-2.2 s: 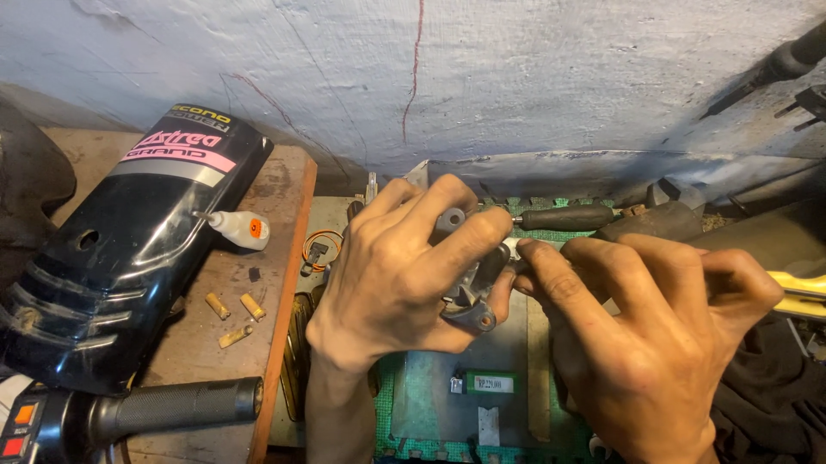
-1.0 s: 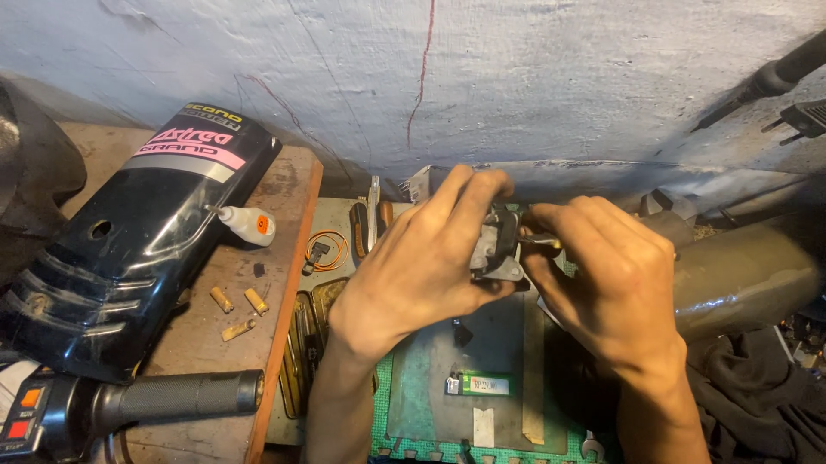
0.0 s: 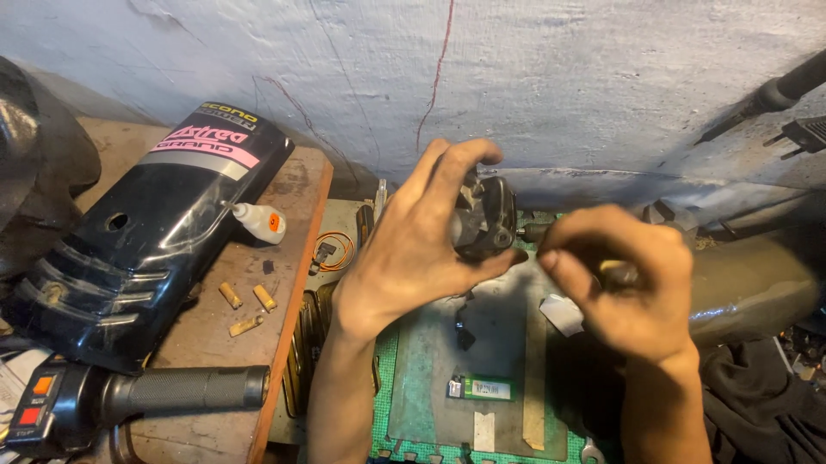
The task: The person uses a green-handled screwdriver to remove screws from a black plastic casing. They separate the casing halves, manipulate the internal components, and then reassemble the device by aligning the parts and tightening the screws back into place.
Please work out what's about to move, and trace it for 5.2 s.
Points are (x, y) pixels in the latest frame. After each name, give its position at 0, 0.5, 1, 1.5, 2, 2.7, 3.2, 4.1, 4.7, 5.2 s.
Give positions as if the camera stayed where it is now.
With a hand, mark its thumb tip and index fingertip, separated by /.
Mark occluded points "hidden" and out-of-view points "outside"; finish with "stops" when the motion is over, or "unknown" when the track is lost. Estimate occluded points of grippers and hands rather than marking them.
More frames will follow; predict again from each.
black plastic casing: (485, 217) (489, 259) (548, 177) (522, 201) (520, 212) (512, 211) (542, 184) (523, 194) (534, 210) (536, 217)
yellow utility knife: (617, 272) (598, 281) (629, 255) (615, 244) (626, 258) (634, 231) (689, 215) (622, 224) (636, 234) (626, 230)
left hand: (513, 260)/(499, 147) (487, 324)/(498, 181) (505, 203)/(488, 127) (490, 205)/(486, 170) (512, 206)/(484, 127) (462, 144)/(446, 171) (531, 247)/(481, 106) (543, 223)/(502, 156) (550, 240)/(502, 160) (559, 219)/(507, 134)
right hand: (548, 251)/(552, 240) (526, 306)/(515, 232) (542, 224)/(598, 196) (519, 237)/(565, 187) (525, 254)/(564, 201) (564, 216)/(562, 177) (624, 184)/(613, 168) (571, 216)/(568, 173) (595, 223)/(577, 186) (571, 214)/(567, 160)

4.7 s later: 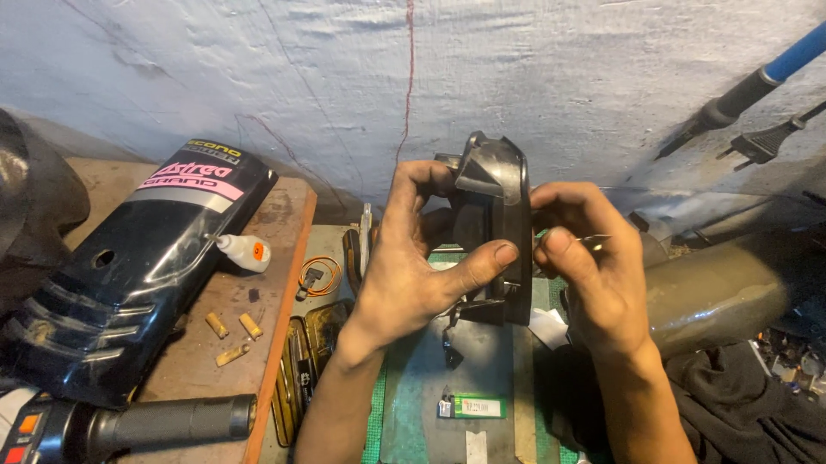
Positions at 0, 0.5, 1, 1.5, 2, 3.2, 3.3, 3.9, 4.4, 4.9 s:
black plastic casing: (492, 227) (496, 233) (436, 207) (495, 231) (486, 251) (462, 313) (460, 302) (461, 240) (456, 267) (467, 284)
yellow utility knife: (591, 244) (581, 240) (558, 279) (580, 310) (584, 272) (552, 315) (550, 307) (550, 270) (502, 303) (671, 342)
left hand: (507, 254)/(460, 180) (513, 235)/(463, 156) (430, 189)/(392, 140) (463, 209)/(473, 174) (513, 305)/(491, 193) (468, 355)/(480, 202) (468, 344)/(482, 198) (494, 277)/(464, 197) (497, 302)/(444, 222) (499, 323)/(454, 235)
right hand: (550, 236)/(536, 200) (528, 228)/(523, 177) (500, 314)/(493, 200) (516, 293)/(526, 210) (520, 273)/(510, 209) (489, 367)/(464, 287) (488, 356)/(470, 276) (553, 264)/(528, 208) (512, 295)/(505, 273) (528, 324)/(510, 286)

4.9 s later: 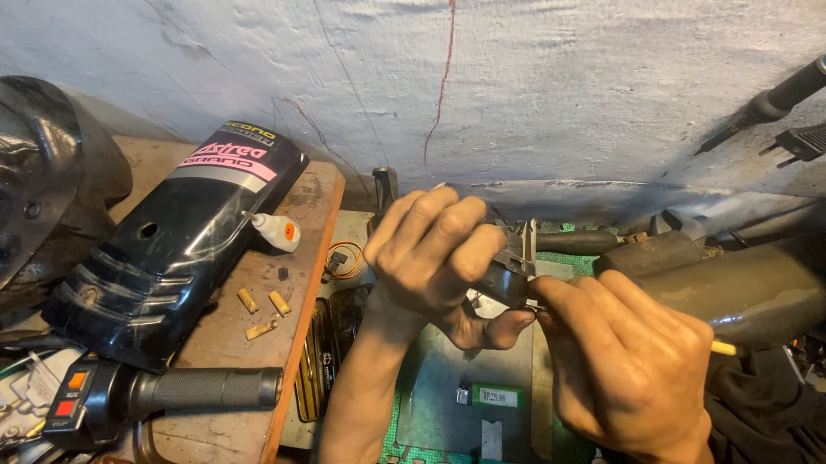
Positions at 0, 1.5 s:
black plastic casing: (503, 276) (494, 258)
left hand: (534, 316)/(492, 226) (516, 293)/(485, 211)

